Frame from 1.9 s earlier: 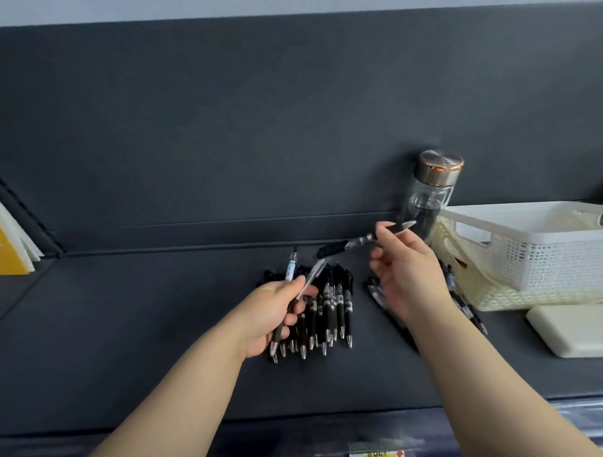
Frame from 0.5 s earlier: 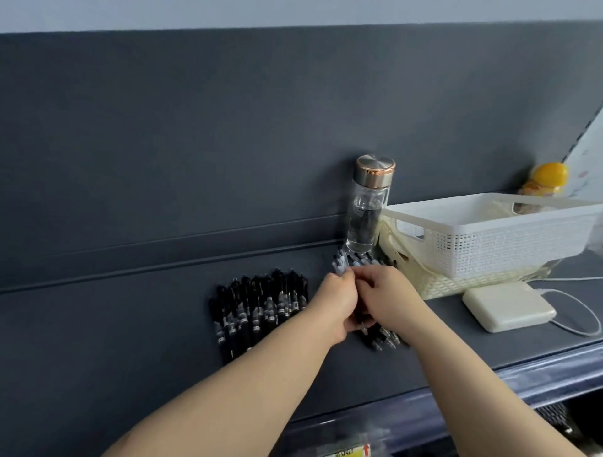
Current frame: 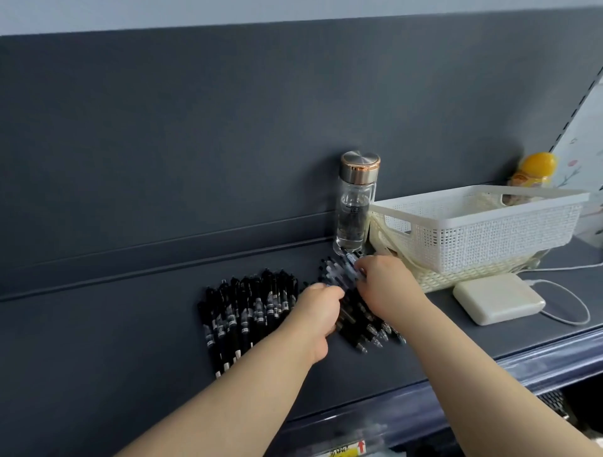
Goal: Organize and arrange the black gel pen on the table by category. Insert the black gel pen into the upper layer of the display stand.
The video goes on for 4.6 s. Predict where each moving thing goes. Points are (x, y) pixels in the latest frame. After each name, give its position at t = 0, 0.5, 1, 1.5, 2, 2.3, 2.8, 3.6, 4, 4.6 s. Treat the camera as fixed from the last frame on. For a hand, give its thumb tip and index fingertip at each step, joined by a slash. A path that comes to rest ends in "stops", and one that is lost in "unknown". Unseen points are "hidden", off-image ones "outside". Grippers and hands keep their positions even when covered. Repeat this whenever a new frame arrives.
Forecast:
clear-barrel gel pen: (358, 292) (339, 298) hidden hidden hidden hidden hidden hidden hidden hidden
small bunch of clear-barrel pens: (347, 287) (334, 299) (336, 303) (336, 303) (336, 303) (336, 303) hidden hidden hidden hidden
bunch of black gel pens: (240, 318) (240, 318) (224, 328) (202, 337) (132, 345) outside hidden hidden hidden hidden
bunch of black gel pens: (269, 303) (269, 303) (248, 321) (234, 330) (239, 325) (239, 325) hidden hidden hidden hidden
left hand: (339, 293)/(342, 290) (325, 297)/(331, 273) (228, 321)/(205, 302) (208, 324)/(204, 310) (172, 323)/(172, 323) (85, 328)/(95, 327) outside unknown
right hand: (367, 279)/(362, 282) (337, 277)/(334, 281) (257, 304)/(274, 299) (231, 324)/(244, 298) (253, 309)/(253, 297) (148, 312)/(151, 315) outside unknown

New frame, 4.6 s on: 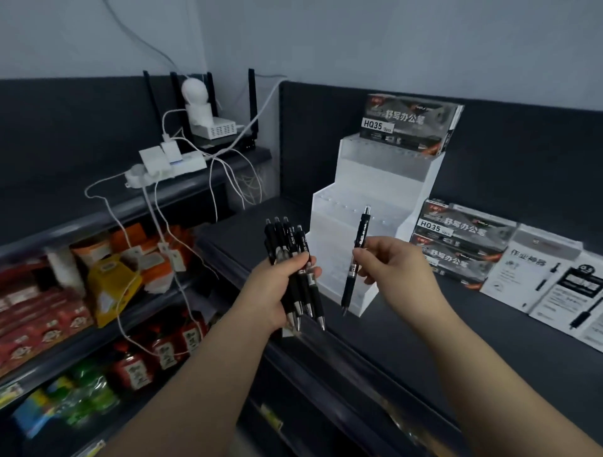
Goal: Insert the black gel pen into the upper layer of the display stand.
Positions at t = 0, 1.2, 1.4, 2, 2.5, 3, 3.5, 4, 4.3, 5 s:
bunch of black gel pens: (294, 273) (289, 192) (290, 190) (289, 183) (287, 181) (288, 184) (289, 182) (292, 181) (293, 181) (297, 179)
black gel pen: (356, 261) (337, 168) stops
black gel pen: hidden hidden hidden (301, 189) (355, 145) (348, 170) stops
black gel pen: hidden hidden hidden hidden hidden hidden hidden (333, 158) (360, 163) (350, 170)
left hand: (311, 255)/(313, 253) (301, 183)/(304, 180) (303, 182)/(305, 179) (305, 174)/(309, 173) (302, 170)/(302, 170) (302, 174)/(303, 175) (304, 173)/(308, 172) (310, 170)/(307, 169) (309, 172)/(307, 171) (314, 168)/(314, 166)
right hand: (356, 247)/(354, 245) (336, 163)/(341, 165) (335, 164)/(341, 167) (296, 183)/(304, 179) (350, 148)/(354, 142) (347, 168)/(349, 168) (340, 166)/(347, 165) (330, 161)/(329, 163) (356, 166)/(360, 166) (317, 173)/(317, 177)

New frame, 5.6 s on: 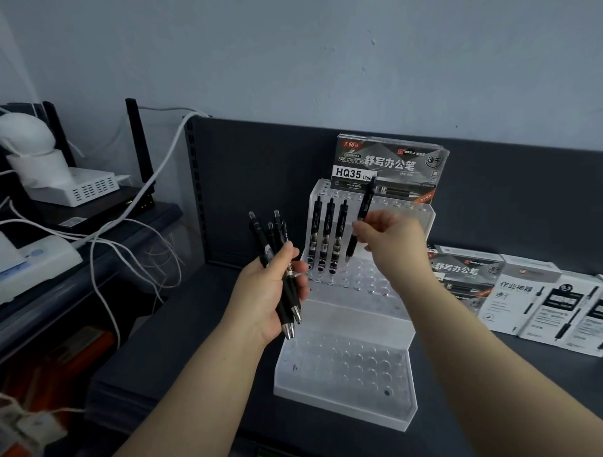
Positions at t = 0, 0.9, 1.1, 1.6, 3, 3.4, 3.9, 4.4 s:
bunch of black gel pens: (279, 271) (301, 278) (299, 278) (292, 280) (303, 274) (319, 271) (337, 265) (328, 262)
black gel pen: (361, 219) (352, 237) stops
black gel pen: hidden (320, 264) (346, 243) (366, 237) stops
black gel pen: hidden hidden hidden hidden hidden hidden (364, 273) (394, 237)
left hand: (295, 244)/(304, 252) (318, 249)/(334, 255) (318, 251)/(334, 251) (309, 252)/(318, 254) (313, 245)/(320, 256) (329, 251)/(344, 247) (351, 247)/(366, 241) (330, 244)/(342, 252)
right hand: (355, 219)/(357, 220) (316, 268)/(315, 273) (340, 247)/(340, 254) (361, 242)/(362, 242) (371, 242)/(371, 247) (374, 246)/(376, 250) (353, 273)/(353, 275) (390, 242)/(386, 246)

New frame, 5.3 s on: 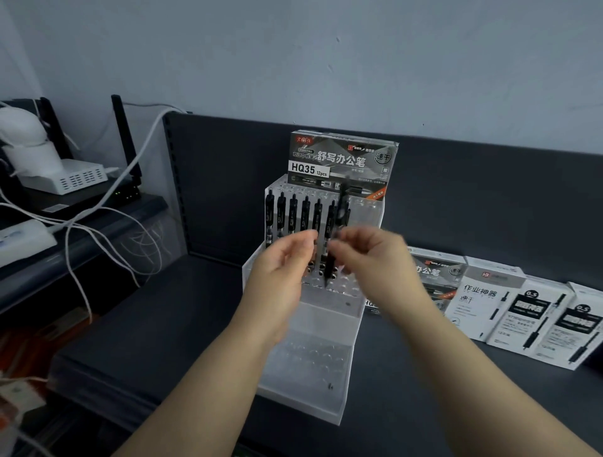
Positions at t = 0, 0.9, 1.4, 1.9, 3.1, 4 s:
black gel pen: (335, 236) (353, 242) (355, 237) stops
left hand: (309, 239)/(319, 228) (319, 283)/(322, 279) (372, 304)/(366, 276) outside outside outside
right hand: (329, 242)/(327, 239) (355, 255)/(354, 264) (425, 331)/(429, 301) outside outside outside

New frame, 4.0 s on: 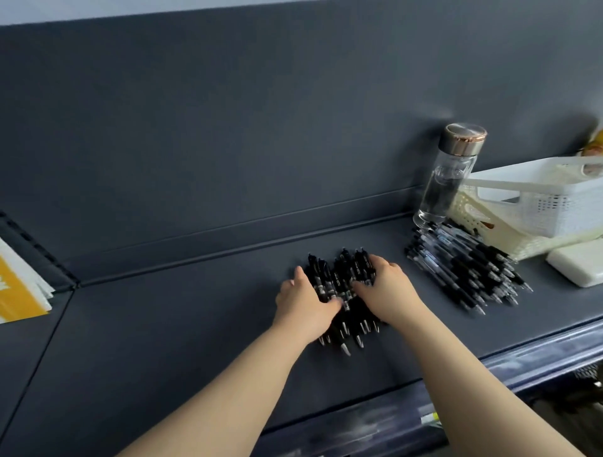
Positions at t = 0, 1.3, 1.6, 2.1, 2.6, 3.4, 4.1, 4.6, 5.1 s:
bunch of black gel pens: (339, 292) (170, 327) outside hidden hidden hidden hidden hidden hidden
left hand: (340, 296)/(298, 265) (173, 322)/(191, 303) outside unknown
right hand: (354, 282)/(366, 260) (170, 319)/(164, 322) outside unknown

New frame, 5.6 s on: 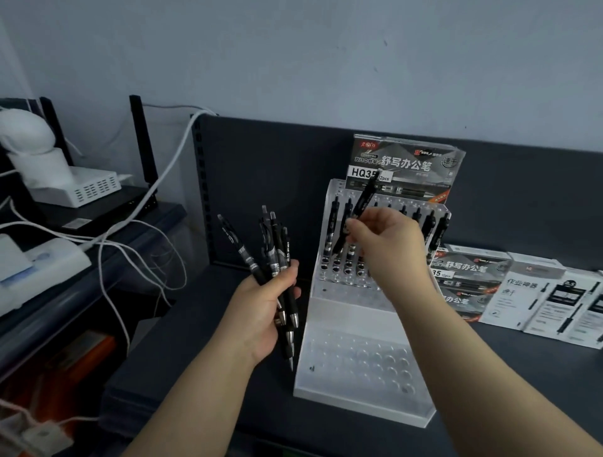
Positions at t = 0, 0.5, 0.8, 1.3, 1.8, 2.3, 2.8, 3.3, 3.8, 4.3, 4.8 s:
bunch of black gel pens: (275, 278) (266, 275) (266, 274) (274, 276) (270, 278) (272, 277) (291, 280) (278, 274) (282, 267) (293, 273) (304, 271)
black gel pen: (355, 215) (332, 225) (329, 237) stops
black gel pen: hidden hidden hidden hidden (354, 213) (341, 239) stops
black gel pen: hidden hidden hidden hidden hidden hidden (317, 270) (370, 223) (356, 238) stops
black gel pen: hidden hidden hidden hidden hidden hidden hidden hidden hidden (305, 270) (385, 224)
left hand: (299, 266)/(303, 261) (287, 264)/(292, 256) (287, 264)/(292, 257) (295, 265)/(303, 263) (294, 266)/(298, 261) (291, 260)/(299, 266) (319, 269)/(328, 263) (297, 260)/(304, 256) (303, 255)/(310, 255) (316, 254)/(321, 255) (324, 252)/(335, 249)
right hand: (350, 216)/(350, 218) (332, 222)/(336, 220) (326, 237)/(332, 236) (313, 243)/(310, 249) (357, 202)/(352, 200) (346, 229)/(347, 245) (318, 251)/(316, 262) (371, 216)/(369, 213) (357, 231)/(362, 230) (331, 255)/(338, 253) (383, 224)/(380, 221)

